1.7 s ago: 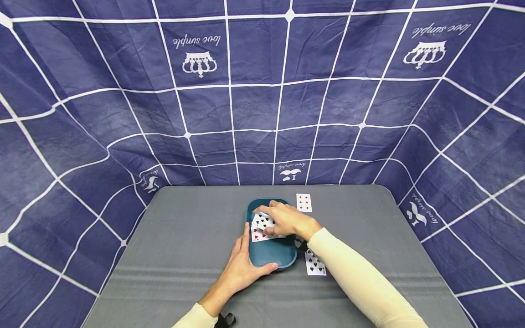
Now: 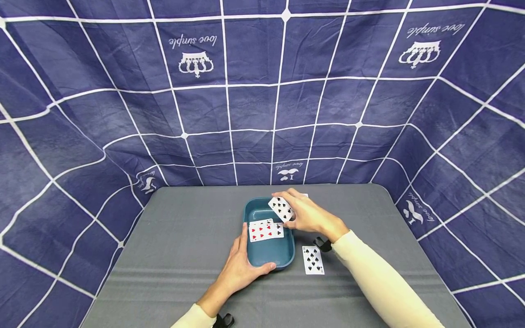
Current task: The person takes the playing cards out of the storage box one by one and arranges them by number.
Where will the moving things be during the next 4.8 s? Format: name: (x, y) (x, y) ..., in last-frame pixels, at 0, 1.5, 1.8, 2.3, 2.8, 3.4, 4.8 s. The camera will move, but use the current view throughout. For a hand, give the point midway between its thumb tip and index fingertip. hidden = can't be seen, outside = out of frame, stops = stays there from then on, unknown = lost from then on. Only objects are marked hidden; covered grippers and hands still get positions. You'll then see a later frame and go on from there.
seven of spades playing card: (281, 209) (307, 216) (306, 220) (306, 223) stops
right hand: (275, 213) (300, 219) (300, 223) (299, 227) (298, 228) (297, 228) (296, 224)

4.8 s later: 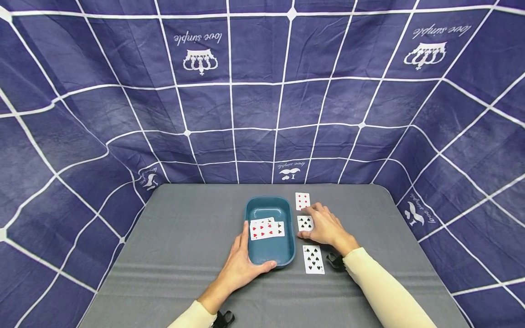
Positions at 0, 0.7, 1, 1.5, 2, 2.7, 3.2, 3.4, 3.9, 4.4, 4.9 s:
right hand: (298, 224) (292, 215) (284, 214) (268, 218) (257, 230) (254, 236) (255, 236) (256, 236) (256, 236) (255, 234) (253, 226)

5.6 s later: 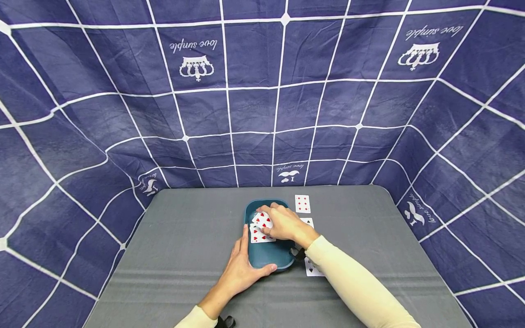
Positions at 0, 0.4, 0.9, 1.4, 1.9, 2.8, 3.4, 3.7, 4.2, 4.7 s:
six of hearts playing card: (264, 221) (267, 217) (273, 212) (277, 208) (284, 204) (301, 200) (313, 199) (317, 199) (322, 201) (324, 202)
right hand: (256, 223) (258, 218) (265, 214) (271, 211) (279, 208) (296, 201) (307, 201) (311, 201) (317, 203) (319, 203)

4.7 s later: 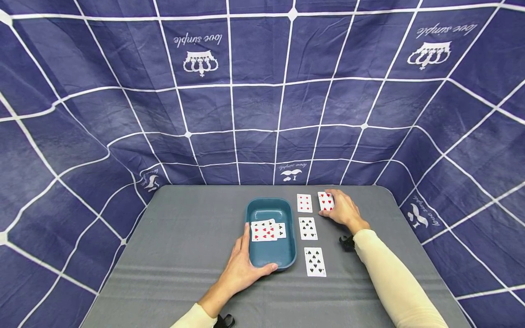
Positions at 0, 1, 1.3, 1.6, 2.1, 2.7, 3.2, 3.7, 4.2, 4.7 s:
right hand: (322, 202) (320, 207) (321, 207) (320, 204) (313, 201) (281, 211) (261, 231) (261, 239) stops

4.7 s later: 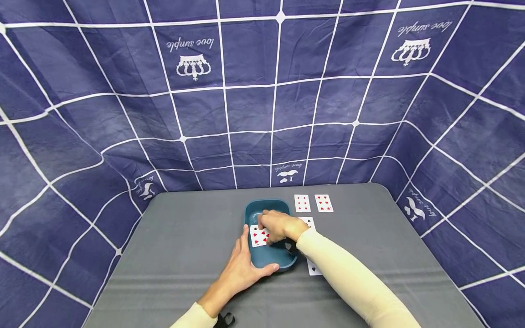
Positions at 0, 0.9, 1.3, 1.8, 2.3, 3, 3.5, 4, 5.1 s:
seven of hearts playing card: (262, 237) (266, 228) (268, 223) (275, 221) (278, 221) (284, 221) (292, 220) (301, 221) (317, 221)
right hand: (261, 240) (259, 231) (261, 227) (266, 224) (271, 224) (280, 226) (287, 226) (294, 224) (309, 225)

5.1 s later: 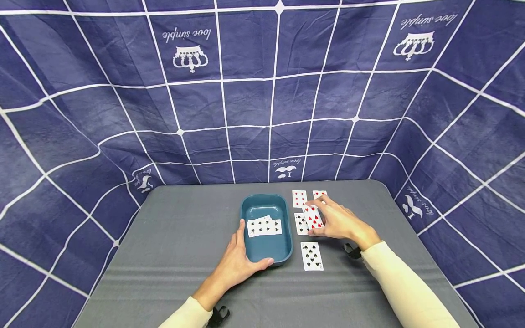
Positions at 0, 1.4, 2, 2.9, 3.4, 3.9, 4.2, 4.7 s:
seven of hearts playing card: (313, 217) (327, 222) stops
right hand: (306, 221) (320, 226) (322, 228) (322, 227) (322, 225) (314, 215) (303, 211) (284, 209)

